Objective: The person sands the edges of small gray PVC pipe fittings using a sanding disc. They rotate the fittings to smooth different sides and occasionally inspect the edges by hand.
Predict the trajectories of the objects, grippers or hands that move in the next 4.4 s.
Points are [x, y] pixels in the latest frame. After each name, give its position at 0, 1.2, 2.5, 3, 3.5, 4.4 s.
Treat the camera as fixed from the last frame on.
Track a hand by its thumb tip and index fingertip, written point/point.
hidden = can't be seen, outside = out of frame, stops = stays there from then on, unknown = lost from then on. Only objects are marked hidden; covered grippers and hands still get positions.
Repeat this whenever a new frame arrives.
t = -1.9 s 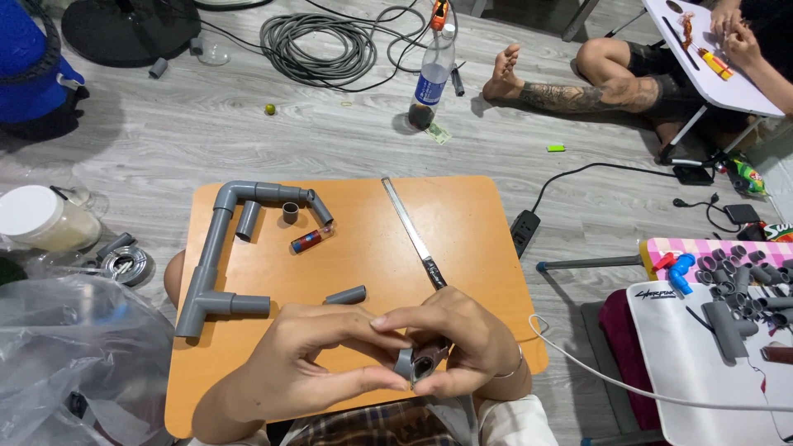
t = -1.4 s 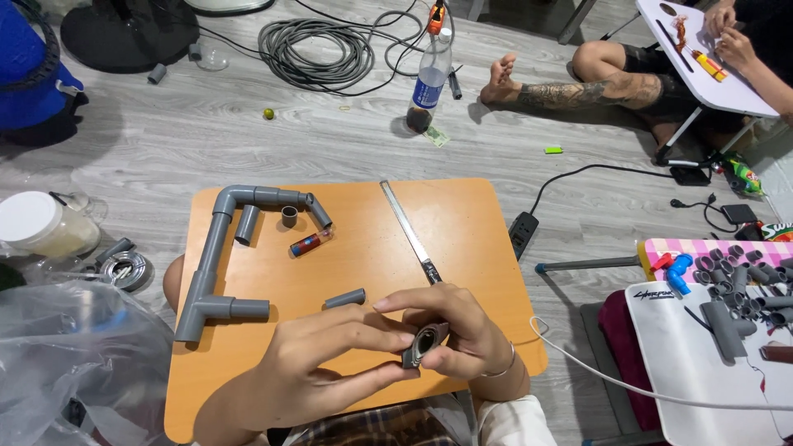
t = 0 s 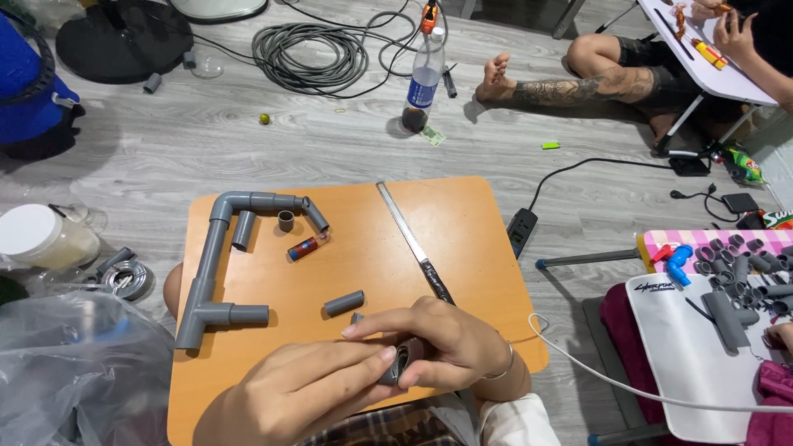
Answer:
small gray PVC pipe ring: [392, 368] [401, 387] [406, 396] [397, 400] [402, 396] [404, 395]
rolled brown sandpaper: [408, 356] [423, 370] [427, 372] [420, 370] [422, 369] [430, 368]
left hand: [385, 393]/[386, 357] [390, 420]/[391, 376] [405, 434]/[396, 387] [399, 430]/[378, 400] [405, 423]/[395, 388] [410, 426]/[398, 389]
right hand: [405, 378]/[355, 328] [409, 407]/[364, 333] [419, 404]/[370, 335] [413, 402]/[355, 335] [414, 399]/[359, 331] [415, 402]/[368, 326]

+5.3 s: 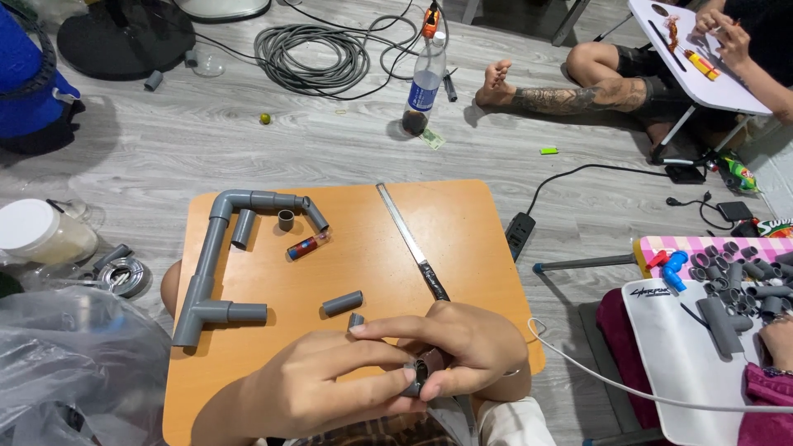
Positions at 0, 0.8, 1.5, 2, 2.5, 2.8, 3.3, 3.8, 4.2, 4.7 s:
small gray PVC pipe ring: [411, 385] [411, 385] [400, 353] [404, 366] [408, 373] [409, 381] [415, 382] [412, 372] [402, 353] [408, 378]
rolled brown sandpaper: [429, 363] [430, 365] [428, 339] [435, 343] [437, 361] [437, 367] [442, 364] [436, 361] [434, 347] [438, 360]
left hand: [407, 399]/[410, 380] [410, 411]/[402, 378] [409, 371]/[401, 350] [409, 392]/[406, 356] [407, 404]/[415, 369] [407, 413]/[414, 375] [412, 417]/[417, 377] [403, 400]/[417, 369] [395, 374]/[407, 342] [410, 410]/[403, 369]
right hand: [425, 392]/[366, 328] [420, 402]/[367, 323] [427, 358]/[407, 314] [438, 357]/[414, 337] [445, 373]/[428, 339] [445, 379]/[426, 346] [446, 379]/[428, 348] [444, 372]/[426, 342] [441, 358]/[431, 332] [439, 374]/[431, 346]

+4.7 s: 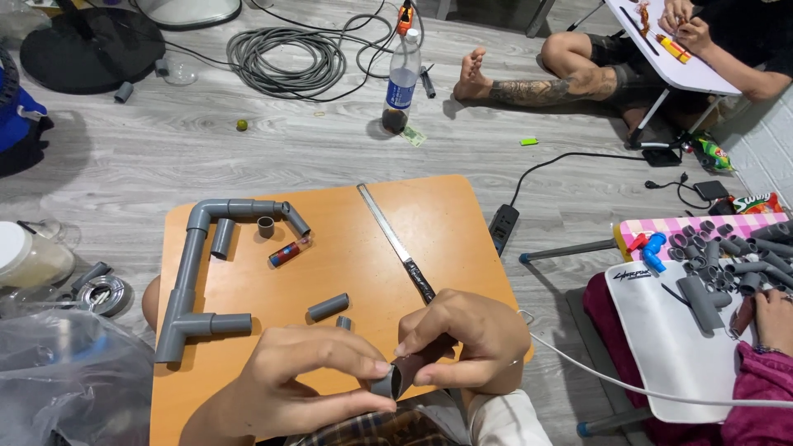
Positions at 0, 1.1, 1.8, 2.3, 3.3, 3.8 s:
small gray PVC pipe ring: [385, 383] [379, 401] [381, 400] [366, 396] [365, 345] [370, 334]
rolled brown sandpaper: [416, 362] [410, 369] [410, 368] [392, 367] [407, 330] [403, 329]
left hand: [389, 415]/[379, 374] [382, 435]/[381, 397] [379, 427]/[382, 395] [365, 419]/[375, 396] [376, 366]/[363, 335] [364, 346]/[371, 328]
right hand: [419, 376]/[409, 348] [414, 389]/[399, 360] [413, 389]/[400, 361] [400, 378]/[381, 357] [411, 341]/[402, 313] [405, 337]/[392, 315]

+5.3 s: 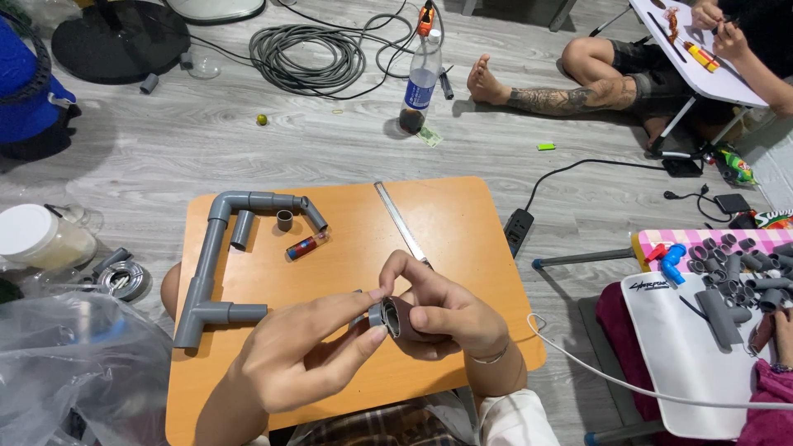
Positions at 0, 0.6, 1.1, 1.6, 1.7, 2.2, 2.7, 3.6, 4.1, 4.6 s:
small gray PVC pipe ring: [375, 318] [375, 331] [376, 331] [382, 328] [384, 328] [386, 352] [385, 347] [384, 353] [384, 358] [386, 362]
rolled brown sandpaper: [408, 321] [409, 331] [413, 332] [425, 322] [423, 326] [418, 339] [420, 339] [423, 349] stops
left hand: [374, 337]/[377, 292] [378, 346]/[371, 323] [379, 360]/[370, 314] [389, 360]/[375, 316] [391, 359]/[377, 315] [393, 366]/[386, 341] [390, 370]/[386, 341] [387, 374]/[384, 350] [383, 372]/[383, 358] [384, 373]/[388, 360]
right hand: [414, 315]/[393, 301] [413, 331]/[394, 305] [414, 336]/[400, 300] [430, 324]/[419, 291] [427, 327]/[415, 294] [420, 345]/[400, 309] [418, 350]/[403, 311] [418, 363]/[397, 321] [417, 365]/[394, 321] [420, 368]/[398, 327]

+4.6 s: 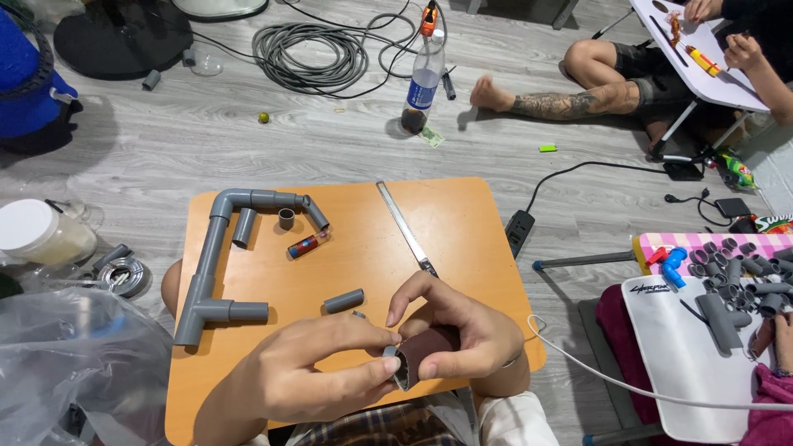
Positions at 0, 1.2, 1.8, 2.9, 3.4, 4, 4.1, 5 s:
small gray PVC pipe ring: [390, 363] [391, 369] [388, 364] [385, 354] [381, 347] [380, 350] [381, 351] [371, 347]
rolled brown sandpaper: [424, 352] [423, 355] [420, 352] [419, 340] [414, 337] [416, 347] [415, 347] [404, 343]
left hand: [388, 374]/[392, 361] [403, 388]/[398, 363] [399, 385]/[392, 359] [404, 409]/[381, 353] [394, 358]/[377, 340] [398, 388]/[369, 351] [397, 386]/[370, 351] [387, 379]/[366, 348]
right hand: [423, 369]/[401, 328] [424, 372]/[403, 321] [420, 368]/[397, 319] [420, 347]/[398, 302] [414, 341]/[391, 303] [423, 351]/[391, 314] [423, 352]/[391, 314] [406, 349]/[377, 315]

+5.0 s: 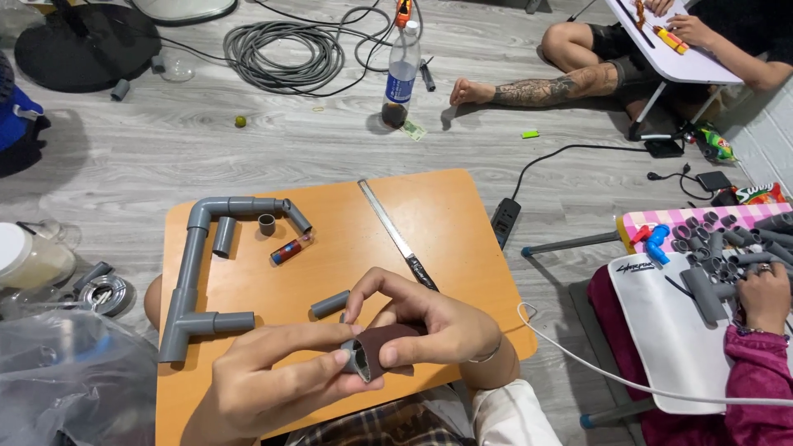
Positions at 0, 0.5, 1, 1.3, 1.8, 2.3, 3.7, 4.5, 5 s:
small gray PVC pipe ring: [349, 356] [351, 357] [349, 335] [348, 325] [346, 314] [350, 318] [352, 317] [347, 335] [338, 333]
rolled brown sandpaper: [383, 348] [389, 345] [387, 329] [388, 320] [417, 288] [424, 316] [404, 330] [392, 332] [386, 337]
left hand: [368, 385]/[342, 357] [362, 377]/[346, 360] [364, 360]/[343, 342] [369, 349]/[341, 335] [361, 340]/[340, 329] [355, 339]/[337, 327] [354, 342]/[354, 335] [352, 335]/[346, 352] [358, 334]/[345, 354]
right hand: [385, 354]/[355, 322] [385, 356]/[361, 320] [382, 335]/[364, 299] [382, 326]/[367, 291] [419, 293]/[406, 265] [429, 318]/[423, 297] [421, 322]/[406, 310] [395, 329]/[392, 311] [375, 349]/[390, 318]

